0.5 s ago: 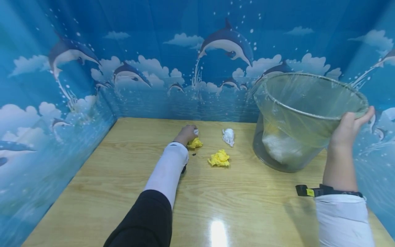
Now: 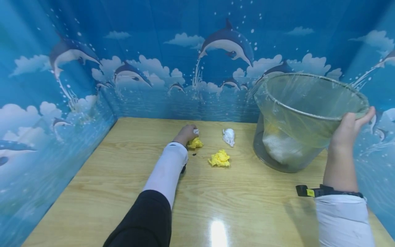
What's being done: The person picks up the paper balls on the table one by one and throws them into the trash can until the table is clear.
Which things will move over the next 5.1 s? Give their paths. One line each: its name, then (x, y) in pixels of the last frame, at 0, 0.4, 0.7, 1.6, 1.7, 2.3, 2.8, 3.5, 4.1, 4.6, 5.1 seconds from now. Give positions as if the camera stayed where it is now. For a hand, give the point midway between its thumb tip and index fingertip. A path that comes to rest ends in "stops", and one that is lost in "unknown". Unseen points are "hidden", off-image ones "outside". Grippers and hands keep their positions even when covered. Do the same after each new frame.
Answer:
white paper ball: (196, 132) (195, 128) (196, 125) (214, 107) (218, 105) (233, 94) (253, 80) (282, 81) (292, 89) (293, 93) (291, 99)
left hand: (197, 132) (196, 129) (198, 124) (217, 107) (220, 104) (236, 91) (256, 77) (288, 78) (297, 88) (297, 90) (296, 91)

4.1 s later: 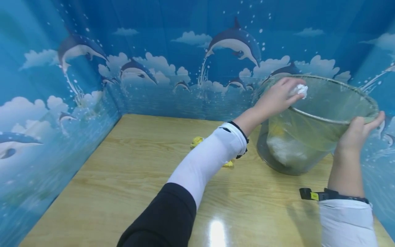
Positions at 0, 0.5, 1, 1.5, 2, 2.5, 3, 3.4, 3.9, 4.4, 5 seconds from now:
white paper ball: (300, 91) (300, 94) (299, 101) hidden hidden hidden hidden hidden hidden hidden hidden
left hand: (305, 90) (305, 91) (304, 93) (287, 87) unknown

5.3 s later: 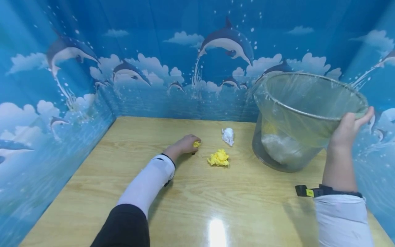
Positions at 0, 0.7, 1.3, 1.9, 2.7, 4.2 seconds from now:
small yellow paper ball: (196, 144) (195, 144) (195, 142) (203, 126) (222, 104) (285, 82)
left hand: (199, 145) (197, 146) (198, 144) (206, 127) (227, 102) (291, 79)

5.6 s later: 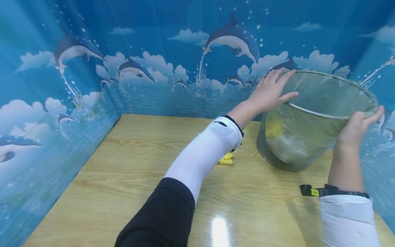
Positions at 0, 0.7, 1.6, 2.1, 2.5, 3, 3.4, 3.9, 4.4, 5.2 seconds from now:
left hand: (296, 81) (270, 77) (237, 99) unknown

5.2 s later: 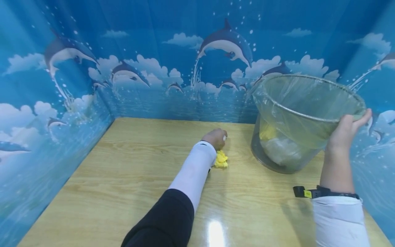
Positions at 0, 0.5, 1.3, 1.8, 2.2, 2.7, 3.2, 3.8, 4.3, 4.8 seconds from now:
white paper ball: (224, 138) (225, 130) (229, 111) (232, 90) (243, 77) (261, 70) (285, 83) (291, 91) hidden hidden
left hand: (224, 140) (226, 131) (232, 111) (236, 88) (249, 74) (269, 66) (293, 80) (300, 88) (300, 85) (294, 83)

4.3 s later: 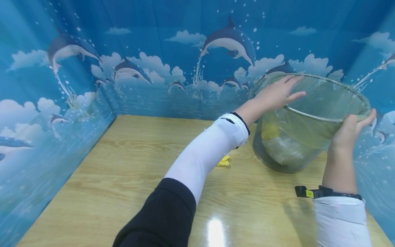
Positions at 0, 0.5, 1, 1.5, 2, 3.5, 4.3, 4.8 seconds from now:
left hand: (304, 84) (298, 82) (286, 79) (259, 82) (243, 103) (223, 162) (220, 164) (223, 164)

